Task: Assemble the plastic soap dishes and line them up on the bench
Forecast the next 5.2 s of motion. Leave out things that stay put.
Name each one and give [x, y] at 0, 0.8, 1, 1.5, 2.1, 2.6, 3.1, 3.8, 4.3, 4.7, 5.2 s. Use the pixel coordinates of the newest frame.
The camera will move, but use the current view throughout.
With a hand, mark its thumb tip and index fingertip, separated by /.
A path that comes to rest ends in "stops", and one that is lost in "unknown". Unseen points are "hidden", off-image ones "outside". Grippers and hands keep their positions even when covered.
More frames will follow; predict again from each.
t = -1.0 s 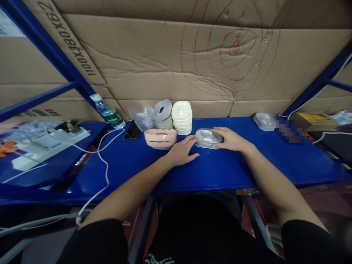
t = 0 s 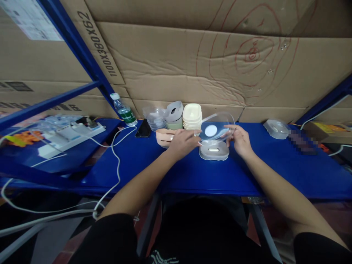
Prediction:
clear plastic soap dish lid: [216, 128] [156, 114] stops
gray slotted soap dish tray: [214, 150] [214, 150] [214, 150] [213, 148] [214, 140] [216, 134] [166, 125] [174, 131] stops
cream soap dish base: [214, 158] [214, 158] [214, 158] [214, 158] [214, 158] [214, 158] [214, 158] [214, 158] [212, 148] [217, 142] [219, 140]
left hand: [200, 141]/[197, 140] [151, 114]/[145, 105] [150, 111]/[143, 105] [208, 159]/[208, 138] [205, 150]/[207, 134] [199, 143]/[203, 128] [148, 118]/[152, 117] [164, 118]/[159, 123] [199, 146]/[197, 138] [204, 152]/[207, 144] [207, 154]/[206, 150]
right hand: [235, 129]/[224, 128] [223, 134]/[222, 133] [220, 153]/[216, 135] [219, 158]/[212, 138] [223, 143]/[217, 134] [236, 129]/[220, 125] [216, 146]/[213, 130] [216, 151]/[212, 133] [218, 159]/[211, 142] [225, 147]/[221, 140] [229, 140]/[221, 125]

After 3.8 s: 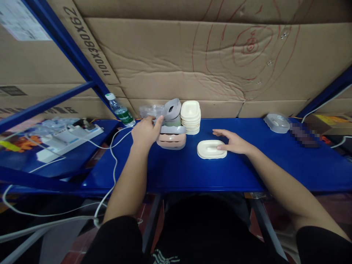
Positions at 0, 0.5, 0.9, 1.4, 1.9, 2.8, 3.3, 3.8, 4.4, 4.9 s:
cream soap dish base: [212, 149] [211, 146] [214, 139] [217, 137] [196, 111] [193, 108] [191, 106] stops
clear plastic soap dish lid: [278, 120] [278, 120] [278, 120] [278, 120] [278, 120] [274, 117] [265, 121] [223, 133] [224, 130] [224, 135]
gray slotted soap dish tray: [277, 124] [277, 124] [277, 124] [277, 124] [277, 124] [271, 121] [263, 126] [223, 137] [219, 146] [216, 145]
cream soap dish base: hidden hidden hidden hidden hidden hidden hidden [224, 145] [218, 152] [218, 152]
left hand: [161, 117]/[157, 121] [198, 144]/[196, 135] [204, 149]/[207, 141] [207, 152]/[206, 147] [197, 129]/[195, 126] [197, 116]/[194, 111] [206, 126]/[205, 119] [211, 155]/[212, 137] [213, 151]/[218, 135] [212, 147]/[212, 143]
right hand: [216, 148]/[211, 130] [218, 156]/[211, 139] [225, 144]/[221, 137] [229, 137]/[220, 122] [215, 142]/[211, 127] [260, 125]/[272, 120] [259, 126]/[269, 121] [224, 144]/[220, 129] [237, 127]/[227, 125] [243, 121]/[225, 123]

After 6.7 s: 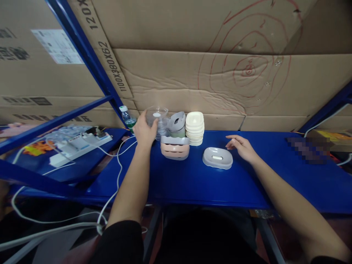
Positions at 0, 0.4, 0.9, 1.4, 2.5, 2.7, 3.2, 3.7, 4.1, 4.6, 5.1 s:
clear plastic soap dish lid: [157, 115] [159, 120] [162, 121] stops
gray slotted soap dish tray: [218, 157] [218, 157] [218, 156] [222, 150] [165, 125] [168, 124] [152, 113] [168, 126] [173, 133] stops
left hand: [157, 120]/[146, 110] [159, 122]/[150, 114] [188, 133]/[185, 124] [213, 160]/[218, 150] [152, 118]/[153, 114] [155, 119]/[154, 115] [146, 123]/[141, 119] [151, 122]/[155, 121] [155, 122]/[160, 129] [154, 116]/[161, 130] [154, 116]/[162, 130]
right hand: [231, 139]/[226, 138] [227, 143]/[223, 139] [224, 168]/[216, 149] [227, 156]/[220, 143] [238, 140]/[223, 139] [236, 141]/[223, 140] [233, 142]/[223, 139] [230, 143]/[222, 140] [227, 144]/[221, 140] [226, 145]/[221, 141] [225, 146]/[220, 142]

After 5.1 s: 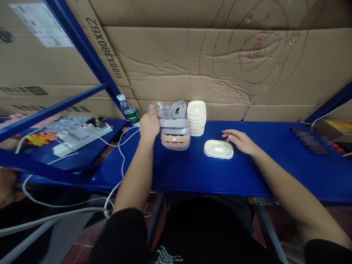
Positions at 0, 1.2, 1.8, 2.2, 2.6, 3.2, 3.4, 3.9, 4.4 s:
cream soap dish base: [218, 149] [221, 139] [225, 139] [221, 121] [198, 105] stops
left hand: [152, 104]/[162, 120] [212, 146]/[211, 139] [213, 149]/[215, 143] [209, 137]/[209, 134] [197, 112]/[197, 111] [218, 133]/[216, 125] [221, 159]/[220, 148] [219, 160]/[217, 145] unknown
right hand: [227, 136]/[221, 132] [225, 149]/[220, 137] [237, 137]/[229, 136] [239, 130]/[230, 119] [227, 135]/[225, 124] [226, 138]/[224, 125] [224, 140]/[225, 125] [222, 146]/[222, 133] [222, 147]/[222, 134]

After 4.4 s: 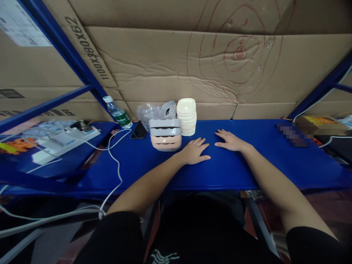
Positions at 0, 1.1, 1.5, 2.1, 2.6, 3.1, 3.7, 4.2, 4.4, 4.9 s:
cream soap dish base: [186, 106] [186, 106] [186, 106] [189, 105] [190, 102] [216, 136] [212, 143] stops

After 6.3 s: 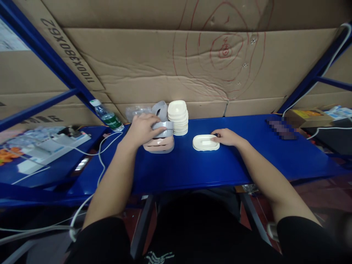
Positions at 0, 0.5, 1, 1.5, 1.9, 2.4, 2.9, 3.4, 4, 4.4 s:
gray slotted soap dish tray: [159, 126] [162, 122] [199, 135] [206, 133] [205, 137] stops
left hand: [165, 128]/[162, 123] [165, 126]/[162, 122] [200, 133]/[196, 132] [203, 149]/[198, 124] [199, 147]/[198, 131] [200, 149]/[199, 135] [201, 148]/[199, 135] [200, 145]/[198, 134] stops
right hand: [212, 139]/[211, 136] [212, 139]/[211, 136] [210, 138]/[207, 122] [214, 123]/[220, 132] [210, 133]/[221, 142] [210, 135]/[220, 143] [211, 135]/[219, 143] [212, 139]/[220, 141] [217, 147]/[218, 140] [222, 140]/[221, 139]

